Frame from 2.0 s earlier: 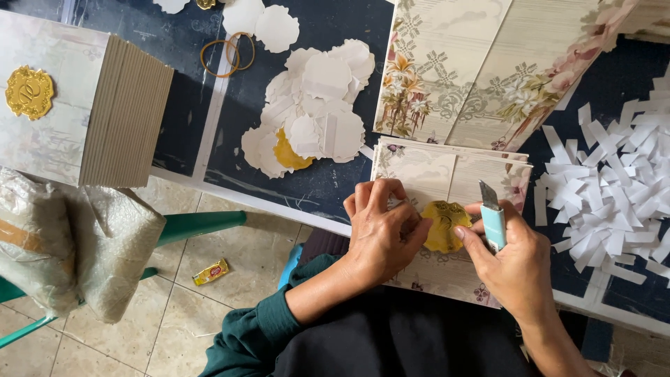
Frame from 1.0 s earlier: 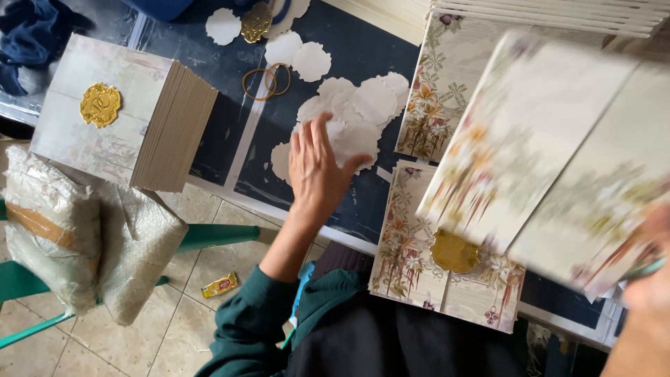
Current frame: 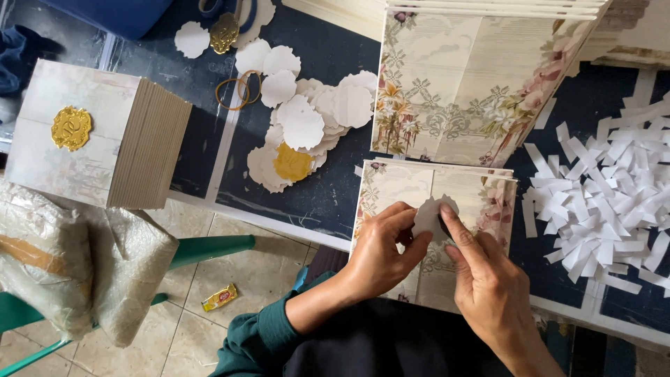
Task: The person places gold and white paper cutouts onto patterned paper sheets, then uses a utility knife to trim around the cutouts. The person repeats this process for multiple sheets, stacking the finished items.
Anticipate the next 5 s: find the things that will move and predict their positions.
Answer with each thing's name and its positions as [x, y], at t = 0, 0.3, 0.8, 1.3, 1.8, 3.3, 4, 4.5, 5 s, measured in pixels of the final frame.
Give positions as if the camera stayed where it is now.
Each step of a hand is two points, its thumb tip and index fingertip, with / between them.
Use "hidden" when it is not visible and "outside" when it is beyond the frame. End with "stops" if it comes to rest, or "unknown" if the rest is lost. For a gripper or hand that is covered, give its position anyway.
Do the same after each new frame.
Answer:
mint green utility knife: [446, 228] [457, 231] [584, 217] [454, 264] [499, 240] hidden [448, 237] [470, 241] [492, 246]
floral gatefold card: [468, 88] [468, 88] [468, 88] [468, 88] [468, 88] [561, 97] [436, 237] stops
gold seal cutout with white back: [435, 219] [445, 221] [444, 220] [434, 235] [441, 231] [426, 240] hidden hidden hidden
gold seal cutout with white back: hidden hidden hidden hidden hidden [299, 127] [438, 224] [448, 225] [442, 240]
left hand: [427, 233]/[414, 243] [438, 234]/[425, 243] [436, 233]/[431, 237] [440, 246]/[440, 188] [426, 233]/[418, 225] [297, 136]/[278, 133] [431, 241]/[419, 247] [437, 239]/[447, 196] [423, 234]/[412, 238]
right hand: [450, 248]/[446, 212] [460, 251]/[456, 216] [578, 218]/[587, 233] [444, 248]/[453, 215] [457, 239]/[471, 221] [633, 142]/[592, 178] [448, 252]/[450, 211] [476, 242]/[530, 210] [456, 241]/[466, 225]

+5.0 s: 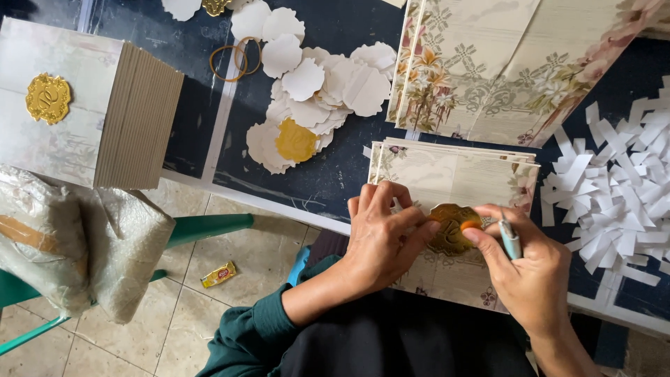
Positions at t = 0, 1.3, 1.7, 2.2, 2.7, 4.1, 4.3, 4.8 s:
mint green utility knife: [510, 239] [499, 236] [485, 235] [601, 90] [647, 253] hidden [589, 222] [572, 254]
floral gatefold card: [515, 61] [515, 61] [515, 61] [528, 53] [519, 201] [446, 234] stops
gold seal cutout with white back: hidden hidden hidden hidden hidden [461, 235] [453, 228] [511, 212]
white backing paper strip: hidden hidden hidden hidden hidden [469, 199] [472, 189] [479, 164]
left hand: [436, 225]/[424, 228] [437, 225]/[419, 229] [434, 224]/[408, 233] [292, 62]/[245, 58] [308, 66]/[282, 53] [462, 253]/[468, 221] [453, 236]/[465, 196] [445, 214]/[432, 151]
right hand: [470, 232]/[482, 215] [470, 230]/[483, 221] [459, 230]/[478, 223] [544, 84]/[614, 57] [581, 243]/[589, 243] [486, 246]/[490, 211] [567, 224]/[627, 182] [531, 225]/[542, 247]

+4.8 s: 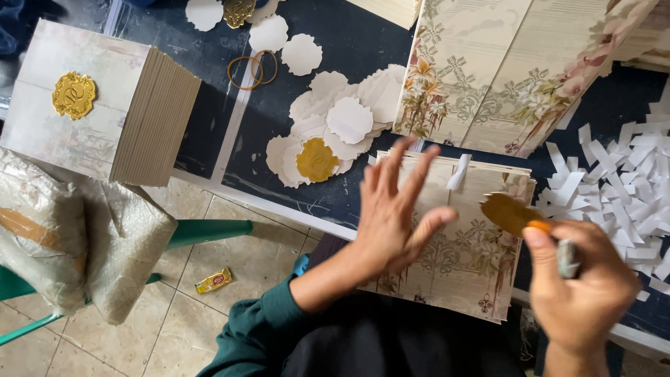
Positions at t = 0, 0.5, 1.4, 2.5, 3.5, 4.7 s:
mint green utility knife: [567, 258] [541, 246] [491, 235] [614, 103] [460, 241] [511, 242]
floral gatefold card: [499, 69] [499, 69] [499, 69] [519, 79] [444, 243] [444, 243]
gold seal cutout with white back: [511, 215] [489, 234] [451, 235] [450, 244] hidden hidden
gold seal cutout with white back: hidden hidden hidden [351, 101] [447, 211] [456, 243]
left hand: [449, 212]/[439, 155] [423, 189]/[422, 159] [440, 230]/[412, 237] [356, 121]/[346, 101] [441, 229]/[442, 252] [446, 228]/[431, 233]
right hand: [530, 229]/[539, 251] [507, 240]/[511, 228] [461, 242]/[487, 233] [552, 97]/[600, 108] [470, 262]/[475, 219] [472, 246]/[478, 227]

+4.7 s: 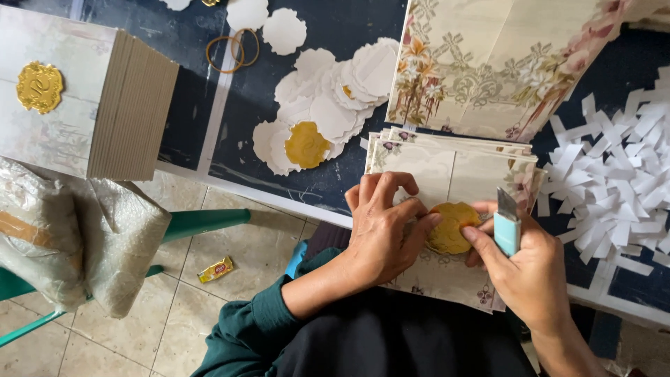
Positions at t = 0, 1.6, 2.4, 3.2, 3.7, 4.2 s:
mint green utility knife: [507, 226] [631, 252] hidden [502, 264] [568, 238] [509, 235]
floral gatefold card: [493, 54] [552, 128] [462, 226] [462, 226] [449, 224] [456, 221]
gold seal cutout with white back: [307, 145] [262, 137] [453, 219] [485, 203] [518, 215] [463, 223]
left hand: [438, 215]/[423, 220] [261, 136]/[262, 126] [447, 236]/[446, 243] [490, 234]/[473, 225] [454, 177]/[449, 144] [447, 218]/[429, 219]
right hand: [466, 231]/[472, 212] [638, 219]/[630, 197] [473, 234]/[480, 201] [487, 241]/[495, 223] [536, 230]/[550, 226] [477, 237]/[494, 202]

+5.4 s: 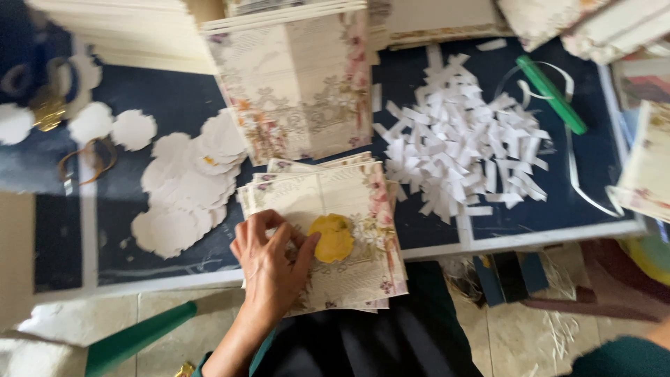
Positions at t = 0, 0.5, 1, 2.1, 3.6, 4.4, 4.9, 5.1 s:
mint green utility knife: hidden hidden [427, 157] [457, 177] [379, 220] [395, 173] [411, 79] [414, 119]
floral gatefold card: [295, 89] [295, 89] [353, 253] [319, 250] stops
floral gatefold card: hidden hidden [291, 94] [291, 94] [291, 94] [291, 94] [337, 58] [352, 64]
gold seal cutout with white back: hidden hidden [172, 217] [303, 198] [334, 242] [333, 247] stops
gold seal cutout with white back: hidden hidden hidden [177, 221] [177, 221] [177, 221] [182, 221] [147, 223]
left hand: [315, 239]/[297, 248] [124, 232]/[117, 239] [184, 227]/[144, 209] [297, 209]/[300, 191] [309, 243]/[303, 254] [284, 237]/[260, 246] [192, 229]/[163, 221] [165, 227]/[144, 239]

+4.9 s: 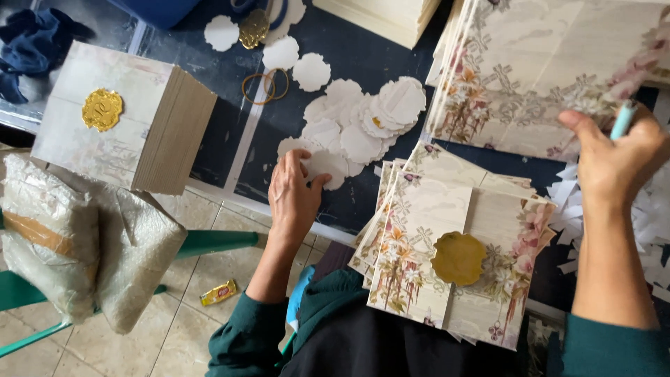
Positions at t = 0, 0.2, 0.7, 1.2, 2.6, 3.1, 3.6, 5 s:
mint green utility knife: [623, 120] [607, 166] [564, 293] [472, 253] [643, 232] [524, 286] [551, 247] outside
floral gatefold card: [550, 69] [557, 80] [462, 256] [456, 250] stops
gold seal cutout with white back: [326, 169] [307, 159] [367, 184] [457, 232] [472, 221] [512, 242] [496, 238] [450, 252]
left hand: [324, 179]/[307, 161] [311, 168]/[294, 171] [353, 196]/[377, 204] [451, 255]/[460, 216] [458, 233]/[471, 201] [504, 256]/[505, 220] [464, 197]/[456, 166] [359, 206]/[352, 207]
right hand: [560, 110]/[605, 135] [610, 121]/[627, 121] [530, 279]/[545, 272] [458, 259]/[470, 210] [630, 225]/[660, 188] [497, 280]/[535, 289] [514, 244]/[522, 224] outside

